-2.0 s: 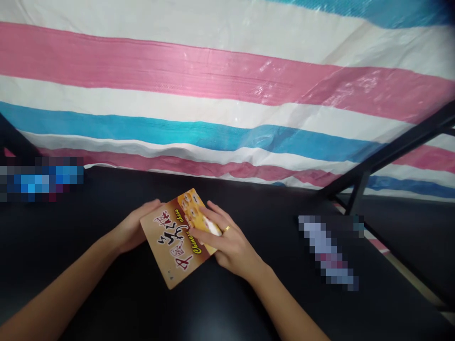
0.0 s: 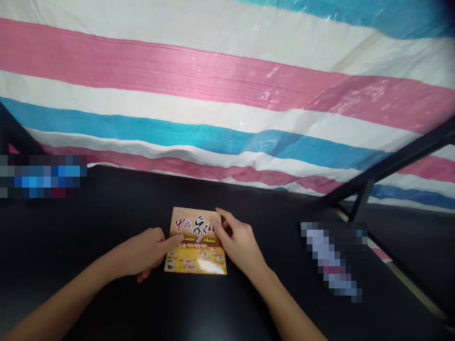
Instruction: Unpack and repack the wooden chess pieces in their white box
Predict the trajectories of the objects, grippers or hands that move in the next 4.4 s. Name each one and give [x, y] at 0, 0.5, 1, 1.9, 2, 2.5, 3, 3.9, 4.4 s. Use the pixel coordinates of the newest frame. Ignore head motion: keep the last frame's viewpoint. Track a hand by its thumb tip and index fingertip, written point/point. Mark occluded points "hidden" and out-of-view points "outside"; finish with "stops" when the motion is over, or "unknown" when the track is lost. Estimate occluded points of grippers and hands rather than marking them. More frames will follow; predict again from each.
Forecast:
Chinese chess box with hinged lid: [196, 242] [196, 232] [195, 236] [196, 234] stops
folded paper chessboard: hidden [194, 241] [194, 241] [194, 241] [194, 241] [194, 241] [214, 222] [233, 207] [232, 205]
left hand: [186, 235]/[153, 265] [177, 208]/[169, 225] [174, 195]/[181, 196] [181, 207]/[184, 209] [181, 207]/[183, 211] [180, 213]/[183, 206] [181, 218]/[184, 210] [179, 217]/[181, 211] [178, 216]/[182, 211]
right hand: [214, 219]/[214, 210] [219, 221]/[230, 192] [219, 217]/[224, 194] [221, 207]/[215, 209] [220, 209]/[214, 210] [203, 233]/[208, 213] [223, 217]/[224, 203] [242, 213]/[231, 209] [217, 226]/[205, 222]

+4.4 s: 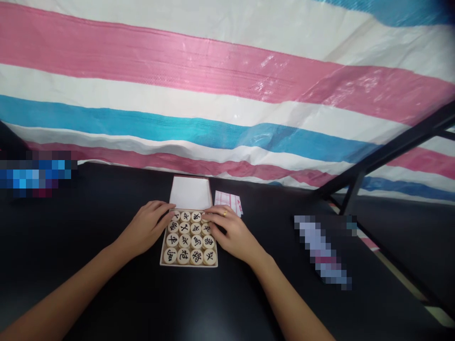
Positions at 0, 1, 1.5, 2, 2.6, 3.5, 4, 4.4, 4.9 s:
round wooden chess piece, black character: [206, 217] [226, 211] [216, 218] stops
round wooden chess piece, black character: [207, 228] [207, 228] [207, 228] [206, 229] [222, 229] [219, 228] stops
round wooden chess piece, black character: [208, 242] [208, 242] [208, 242] [208, 242] [208, 242] [208, 242] [225, 240] [220, 240] [220, 240]
right hand: [212, 222]/[199, 219] [224, 215]/[221, 207] [235, 211]/[228, 209] [204, 235]/[201, 223] [222, 227]/[224, 225] [208, 246]/[205, 241] [224, 236]/[230, 235] [218, 234]/[217, 217] [218, 224]/[213, 216]

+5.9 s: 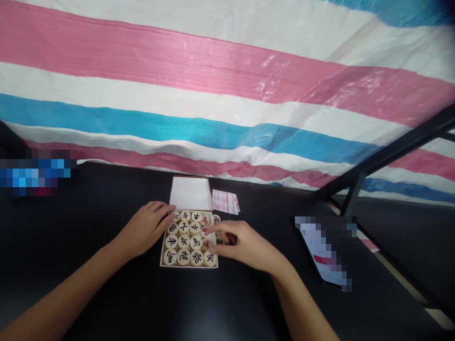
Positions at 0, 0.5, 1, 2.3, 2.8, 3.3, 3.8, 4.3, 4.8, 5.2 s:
round wooden chess piece, black character: [210, 258] [222, 245] [223, 254] hidden [221, 255] stops
round wooden chess piece, black character: [197, 258] [197, 258] [197, 258] [195, 257] [236, 213] [231, 216] [225, 220] stops
round wooden chess piece, black character: [196, 242] [196, 242] [196, 242] [196, 242] [196, 242] [196, 242] [199, 241] [235, 230] [227, 231] [227, 231]
right hand: [210, 249]/[207, 235] [221, 257]/[216, 246] [226, 265]/[233, 250] [198, 266]/[192, 255] [236, 218]/[232, 209] [223, 217]/[218, 213] [199, 246]/[195, 240] [237, 235]/[229, 217] [227, 218]/[223, 215] [199, 239]/[192, 237]

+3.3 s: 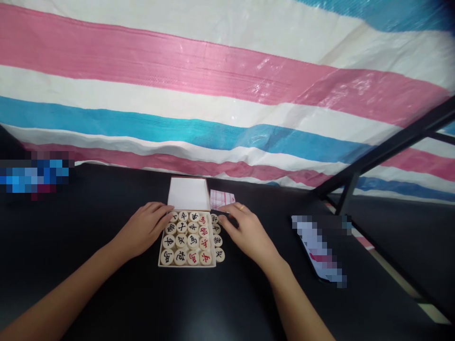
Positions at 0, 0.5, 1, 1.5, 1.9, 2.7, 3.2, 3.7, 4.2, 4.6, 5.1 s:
round wooden chess piece, black character: [193, 241] [198, 241] [233, 230] [225, 231] stops
round wooden chess piece, black character: [193, 227] [193, 227] [193, 227] [193, 227] [194, 230] [230, 242] stops
round wooden chess piece, black character: [194, 217] [194, 217] [194, 217] [194, 217] [194, 217] [194, 217] [194, 217] [194, 216] [203, 226] [235, 249] [230, 259]
right hand: [221, 217]/[216, 214] [198, 246]/[193, 240] [235, 235]/[227, 218] [225, 218]/[221, 215] [198, 239]/[190, 237] [238, 245]/[227, 235] [232, 238]/[228, 225] [202, 230]/[192, 219] [203, 232]/[196, 229] [239, 256]/[223, 239] [224, 247]/[221, 233]

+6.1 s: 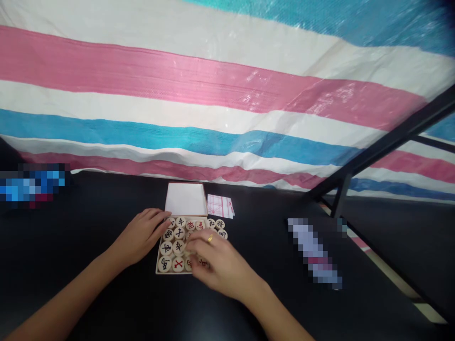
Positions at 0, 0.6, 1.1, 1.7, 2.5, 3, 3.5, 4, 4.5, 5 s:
round wooden chess piece, black character: [192, 248] [233, 225] [231, 227] stops
round wooden chess piece, black character: [178, 247] [178, 247] [178, 247] [178, 247] [178, 247] [178, 247] [179, 250] [228, 227] [234, 235] [232, 235]
right hand: [195, 258]/[185, 256] [235, 228]/[225, 221] [238, 242]/[221, 220] [240, 270]/[224, 220] [236, 270]/[221, 220] [232, 240]/[222, 217] [176, 265]/[174, 263] [231, 234]/[218, 215] [235, 240]/[227, 220] [230, 222]/[224, 212]

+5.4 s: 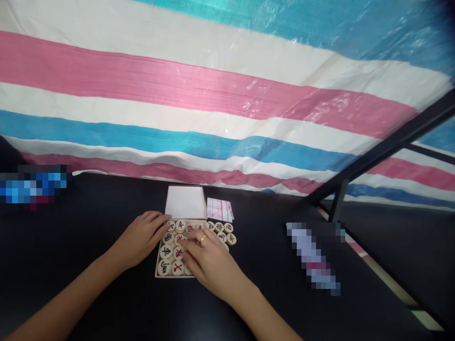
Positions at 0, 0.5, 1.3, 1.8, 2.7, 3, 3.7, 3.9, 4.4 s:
round wooden chess piece, black character: [180, 238] [221, 232] [235, 251] stops
round wooden chess piece, black character: [180, 225] [180, 225] [180, 225] [181, 226] [230, 243] [239, 259] [239, 262] stops
right hand: [185, 253]/[177, 246] [220, 237]/[214, 223] [232, 243]/[234, 223] [178, 250]/[175, 230] [230, 245]/[229, 241] [241, 271]/[242, 260] [242, 236]/[232, 232] [240, 237]/[228, 231] [238, 235]/[228, 229]

